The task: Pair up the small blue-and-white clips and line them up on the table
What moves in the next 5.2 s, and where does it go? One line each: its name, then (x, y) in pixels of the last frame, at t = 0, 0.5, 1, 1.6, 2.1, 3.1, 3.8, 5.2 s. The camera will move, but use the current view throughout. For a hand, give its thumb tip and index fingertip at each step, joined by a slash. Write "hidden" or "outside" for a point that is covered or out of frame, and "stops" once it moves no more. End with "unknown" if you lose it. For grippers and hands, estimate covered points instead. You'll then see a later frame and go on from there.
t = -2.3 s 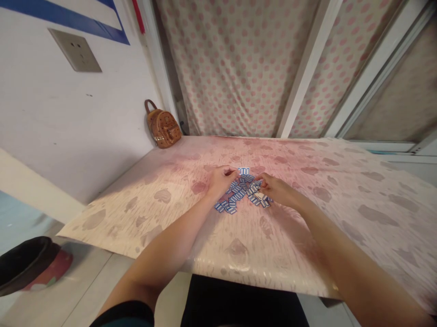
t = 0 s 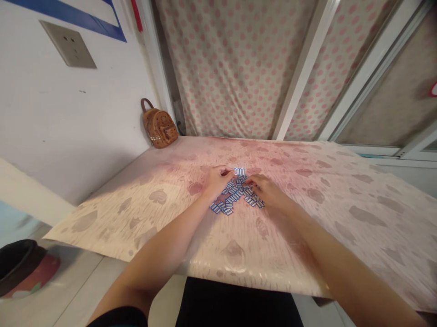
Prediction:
right hand: (256, 187)/(246, 186) (251, 190)/(246, 188) (250, 190)/(250, 189) (250, 191)/(251, 191) (250, 191)/(251, 190) (244, 190)/(249, 191) (249, 190)/(244, 190) (270, 192)/(268, 187)

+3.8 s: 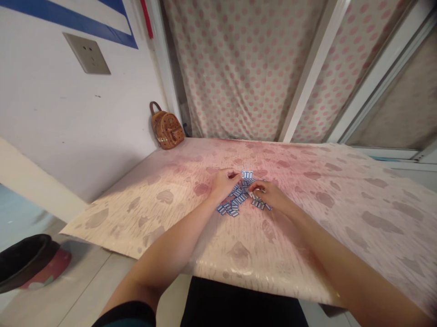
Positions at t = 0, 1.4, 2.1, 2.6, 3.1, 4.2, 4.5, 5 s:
blue-and-white striped clip: (247, 175) (243, 172) (245, 173) (249, 174) (253, 176) (253, 177) (252, 178) (261, 171)
blue-and-white striped clip: hidden (272, 191) (267, 181) (258, 174) (256, 174) (258, 178) hidden hidden
left hand: (242, 175)/(243, 177) (238, 173)/(240, 175) (240, 173)/(241, 176) (246, 174)/(247, 177) (251, 176)/(251, 178) (249, 177)/(249, 178) (247, 179)/(249, 181) (176, 206)/(172, 215)
right hand: (255, 192)/(250, 192) (276, 194)/(274, 190) (271, 182)/(272, 183) (261, 177)/(264, 180) (260, 178)/(262, 182) (256, 181)/(251, 171) (255, 180)/(256, 186) (264, 172)/(264, 180)

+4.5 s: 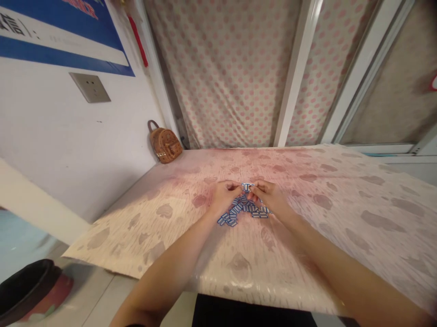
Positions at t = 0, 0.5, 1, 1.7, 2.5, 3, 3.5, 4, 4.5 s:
blue-and-white striped clip: (247, 186) (254, 178) (259, 175) (253, 182) (236, 177) stops
left hand: (243, 187)/(245, 189) (174, 220)/(171, 229) unknown
right hand: (250, 187)/(252, 194) (258, 179)/(258, 187) (262, 175)/(263, 183) (255, 182)/(257, 188) (269, 190)/(263, 189) (265, 195)/(265, 194) (253, 200)/(255, 201) (256, 197)/(259, 196) (253, 206)/(253, 204)

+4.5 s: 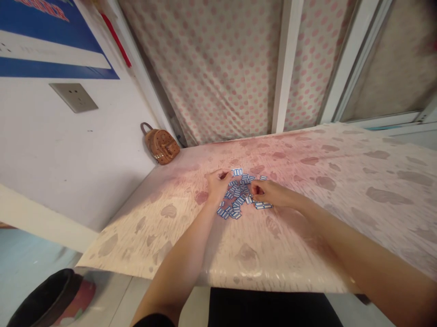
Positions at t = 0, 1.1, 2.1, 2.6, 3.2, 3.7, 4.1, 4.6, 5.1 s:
blue-and-white striped clip: (263, 206) (263, 206) hidden hidden (253, 196) (254, 205) stops
right hand: (255, 197)/(256, 195) (262, 187)/(263, 187) (265, 188)/(265, 187) (243, 200)/(240, 192) (252, 188)/(251, 193) (259, 177)/(257, 184) (261, 184)/(254, 189) (256, 190)/(251, 186) (255, 176)/(251, 177)

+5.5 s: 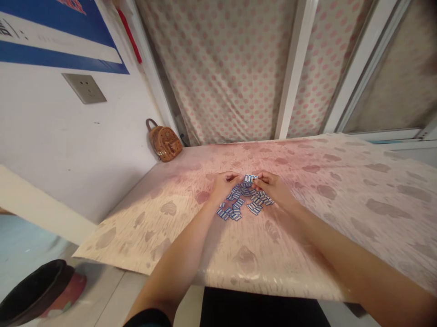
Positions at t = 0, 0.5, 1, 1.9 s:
blue-and-white striped clip: (251, 178) (259, 171) (258, 170) (254, 175)
blue-and-white striped clip: hidden (228, 178) (238, 170) (251, 175)
left hand: (239, 177)/(240, 178) (231, 179)/(228, 176) (235, 170)/(235, 170) (249, 174)/(250, 174)
right hand: (253, 180)/(256, 183) (262, 173)/(263, 177) (259, 173)/(263, 178) (256, 177)/(261, 180)

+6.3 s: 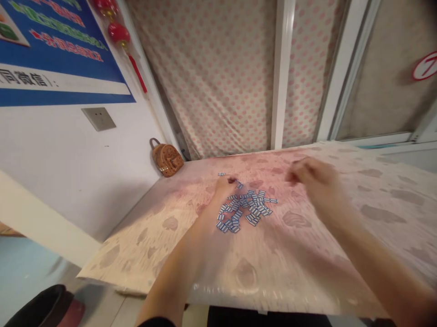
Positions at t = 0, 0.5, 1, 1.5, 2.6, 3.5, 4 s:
blue-and-white striped clip: hidden hidden (249, 183) (251, 185) (250, 186) (264, 192) (266, 191)
left hand: (237, 184)/(239, 183) (230, 186)/(230, 186) (240, 186)/(241, 187) (246, 185)/(246, 187) (247, 186)/(248, 188) (236, 185)/(238, 185) (231, 180)/(232, 182)
right hand: (291, 169)/(285, 170) (251, 193)/(251, 189) (251, 182)/(251, 185) (255, 186)/(259, 190) (252, 187)/(254, 190) (265, 193)/(264, 191) (269, 189)/(267, 185)

